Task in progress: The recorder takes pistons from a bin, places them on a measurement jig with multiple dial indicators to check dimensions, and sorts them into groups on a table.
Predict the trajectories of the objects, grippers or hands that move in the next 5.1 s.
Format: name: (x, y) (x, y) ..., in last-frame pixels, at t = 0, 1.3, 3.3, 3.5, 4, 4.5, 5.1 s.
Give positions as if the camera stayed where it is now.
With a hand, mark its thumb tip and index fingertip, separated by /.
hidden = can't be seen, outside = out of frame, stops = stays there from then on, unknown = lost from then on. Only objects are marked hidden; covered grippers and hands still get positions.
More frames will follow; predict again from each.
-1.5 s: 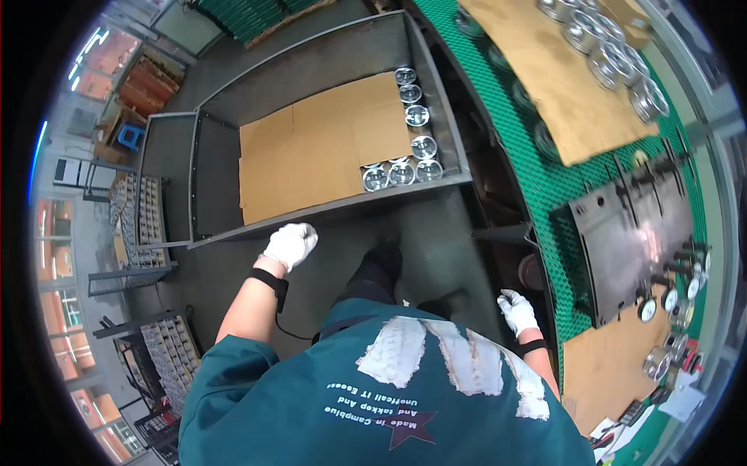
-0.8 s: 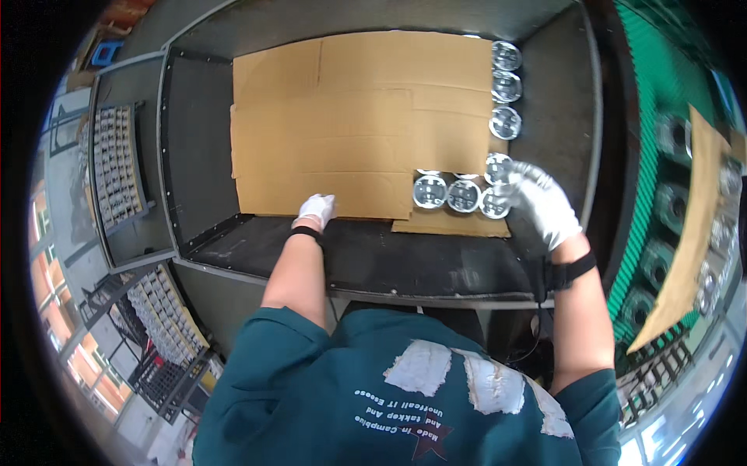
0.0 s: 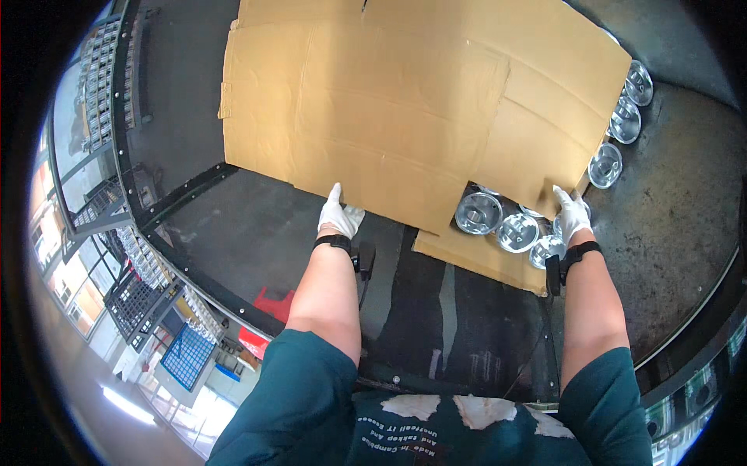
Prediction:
flat cardboard sheet: (362, 105) (301, 86) hidden hidden hidden hidden hidden
folded cardboard sheet: (549, 116) (563, 157) (606, 236) (587, 225) (587, 213) (640, 267) (664, 434)
left hand: (337, 186)/(348, 192) (365, 178)/(380, 171) unknown
right hand: (557, 188)/(565, 188) (613, 281)/(603, 247) (608, 392)/(611, 370) (605, 383)/(610, 355) (608, 389)/(612, 360) (647, 452)/(653, 431) unknown

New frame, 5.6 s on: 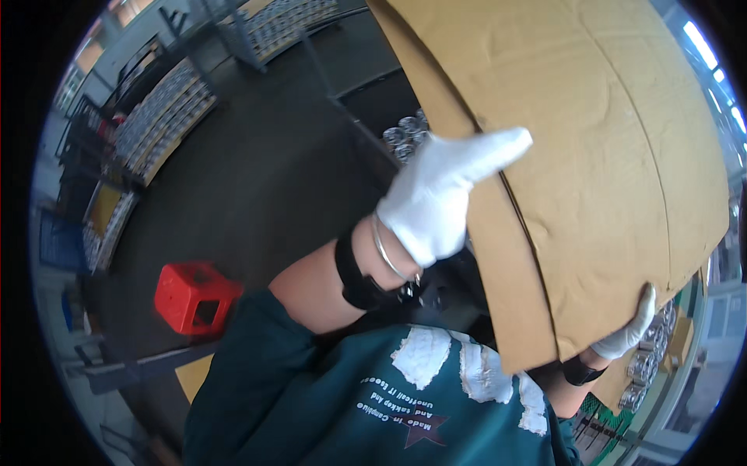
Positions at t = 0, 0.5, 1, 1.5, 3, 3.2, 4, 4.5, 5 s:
folded cardboard sheet: (578, 163) (231, 185) (220, 272) (324, 245) stops
aluminium piston: (484, 235) (484, 235) (484, 235) (484, 235) (481, 235) (480, 245) (505, 242) (618, 316) (630, 380)
aluminium piston: hidden hidden hidden hidden (466, 251) (463, 262) (482, 257) (576, 324) (604, 372)
aluminium piston: (452, 200) (452, 200) (452, 200) (452, 200) (450, 201) (446, 208) (437, 186) (479, 151) (577, 230)
aluminium piston: hidden hidden hidden hidden (431, 223) (429, 232) (416, 215) (458, 184) (544, 260)
left hand: (495, 181)/(524, 145) (118, 228)/(123, 206) (201, 318)/(185, 316) (326, 301)/(322, 298) (439, 208)/(441, 206) (440, 218)/(442, 216) (425, 203)/(430, 197) (473, 174)/(482, 164) (560, 244)/(574, 237)
right hand: (648, 296)/(643, 269) (389, 279)/(384, 249) (451, 280)/(451, 272) (519, 300)/(517, 292) (468, 254)/(478, 246) (465, 263)/(475, 254) (490, 260)/(495, 257) (585, 338)/(602, 344) (608, 377)/(611, 385)

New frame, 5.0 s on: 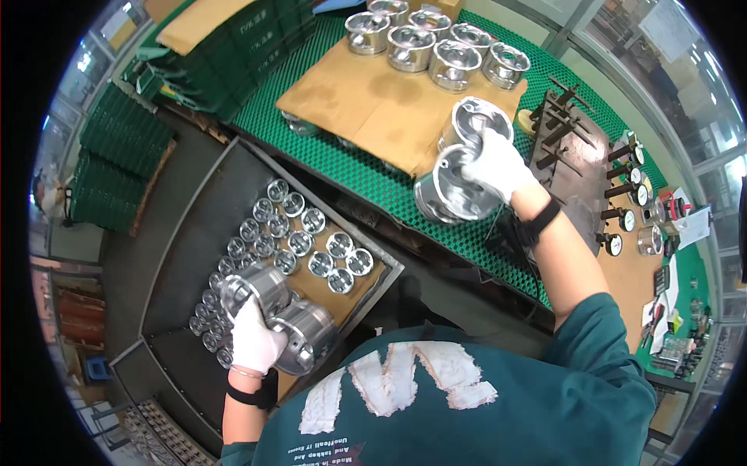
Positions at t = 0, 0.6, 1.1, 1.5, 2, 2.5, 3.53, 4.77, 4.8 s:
aluminium piston: (476, 128) (504, 91) (505, 87) (501, 92) hidden hidden hidden (496, 83) (496, 83)
aluminium piston: (455, 186) (475, 139) (474, 140) (483, 144) (480, 132) stops
aluminium piston: (253, 291) (326, 136) (387, 74) (393, 71) stops
aluminium piston: (301, 336) (371, 197) (430, 110) (433, 101) stops
aluminium piston: (290, 301) (290, 301) (290, 301) (290, 301) (290, 301) (290, 301) (284, 313) (239, 295) (241, 281)
aluminium piston: (309, 317) (309, 317) (309, 317) (309, 317) (309, 317) (309, 317) (312, 327) (287, 317) (290, 308)
left hand: (276, 324)/(262, 297) (359, 161)/(345, 139) (420, 94)/(404, 81) (340, 141)/(328, 122) (284, 342)/(280, 339) (296, 335)/(291, 333) (305, 327)/(294, 320) (265, 310)/(238, 290) (264, 302)/(238, 279)
right hand: (464, 168)/(479, 145) (486, 114)/(488, 106) (487, 114)/(489, 102) (494, 118)/(494, 97) (427, 176)/(414, 138) (461, 175)/(442, 129) (463, 183)/(454, 136) (439, 279)/(419, 247) (458, 308)/(430, 281)

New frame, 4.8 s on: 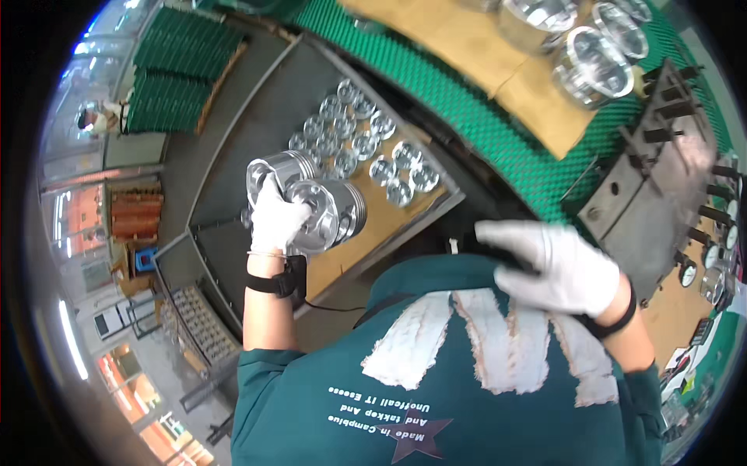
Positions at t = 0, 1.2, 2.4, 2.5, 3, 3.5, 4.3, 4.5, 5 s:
aluminium piston: (278, 178) hidden outside stops
aluminium piston: (327, 214) (497, 80) (684, 268) (691, 269) (672, 244) (678, 235) (681, 234) (682, 234) (701, 303)
left hand: (301, 203)/(279, 175) (439, 45)/outside (704, 311)/(719, 297) (664, 266)/(692, 241) (641, 246)/(672, 239) (658, 239)/(681, 233) (658, 236)/(684, 231) (659, 236)/(684, 232) (687, 291)/(702, 257)
right hand: (509, 279)/(489, 232) (645, 320)/(657, 287) (650, 292)/(692, 251) (651, 276)/(691, 239) (628, 283)/(638, 254) (635, 266)/(649, 246) (634, 262)/(658, 245) (634, 262)/(656, 244) (666, 316)/(697, 283)

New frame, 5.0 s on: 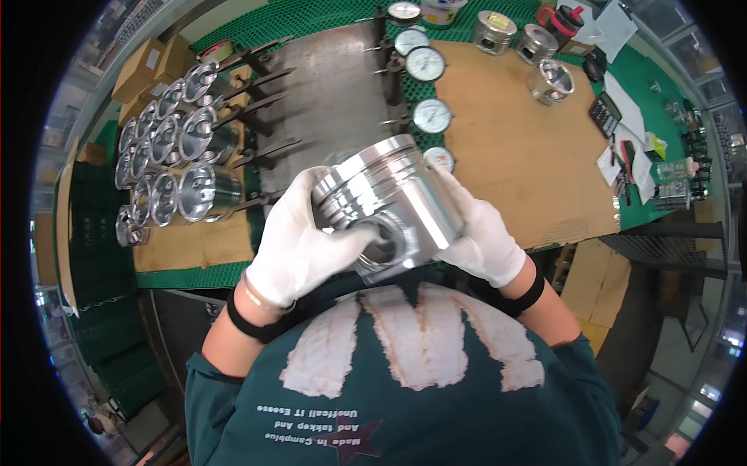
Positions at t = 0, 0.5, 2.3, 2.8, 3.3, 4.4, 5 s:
aluminium piston: (209, 192) (209, 192) (227, 262) (314, 223) (350, 181) (346, 169) (545, 171)
aluminium piston: (388, 207) (590, 161) (577, 90) stops
left hand: (367, 222)/(348, 174) (471, 199)/(493, 122) (218, 242)/(228, 241) (328, 243)/(302, 187) (350, 212)/(335, 193) (350, 199)/(331, 180) (402, 221)/(388, 153)
right hand: (416, 243)/(428, 159) (594, 148)/(584, 136) (397, 259)/(382, 209) (332, 252)/(313, 176) (377, 246)/(392, 195) (374, 232)/(401, 175) (569, 176)/(551, 171)

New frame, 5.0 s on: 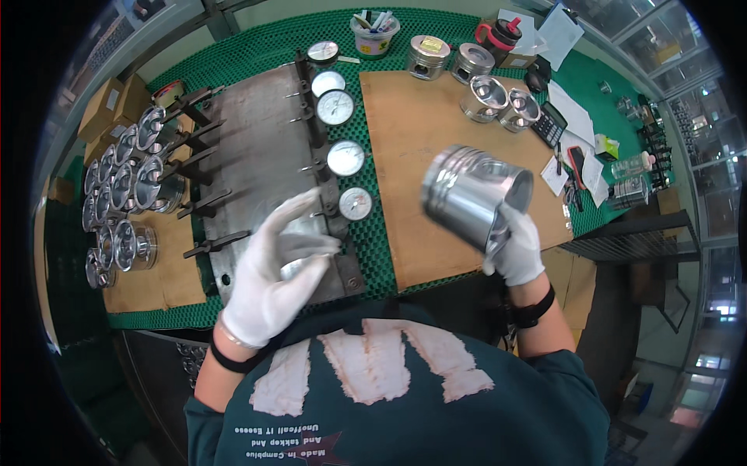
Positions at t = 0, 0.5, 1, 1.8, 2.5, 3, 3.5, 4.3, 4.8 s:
aluminium piston: (476, 198) (527, 150) (536, 142) (529, 138) stops
aluminium piston: (134, 245) (134, 245) (134, 245) (168, 287) (263, 262) (288, 220) (286, 214) (285, 211) (433, 239)
left hand: (320, 266)/(305, 201) (222, 322)/(206, 301) (165, 271)/(132, 254) (167, 270)/(166, 271) (276, 279)/(244, 232) (287, 251)/(264, 238) (287, 244)/(263, 227) (287, 244)/(266, 223) (330, 286)/(323, 207)
right hand: (504, 199)/(486, 196) (537, 155)/(535, 157) (539, 163)/(541, 156) (392, 229)/(400, 182) (279, 277)/(249, 222) (317, 280)/(331, 228) (313, 274)/(333, 227) (313, 268)/(333, 218) (456, 228)/(439, 198)

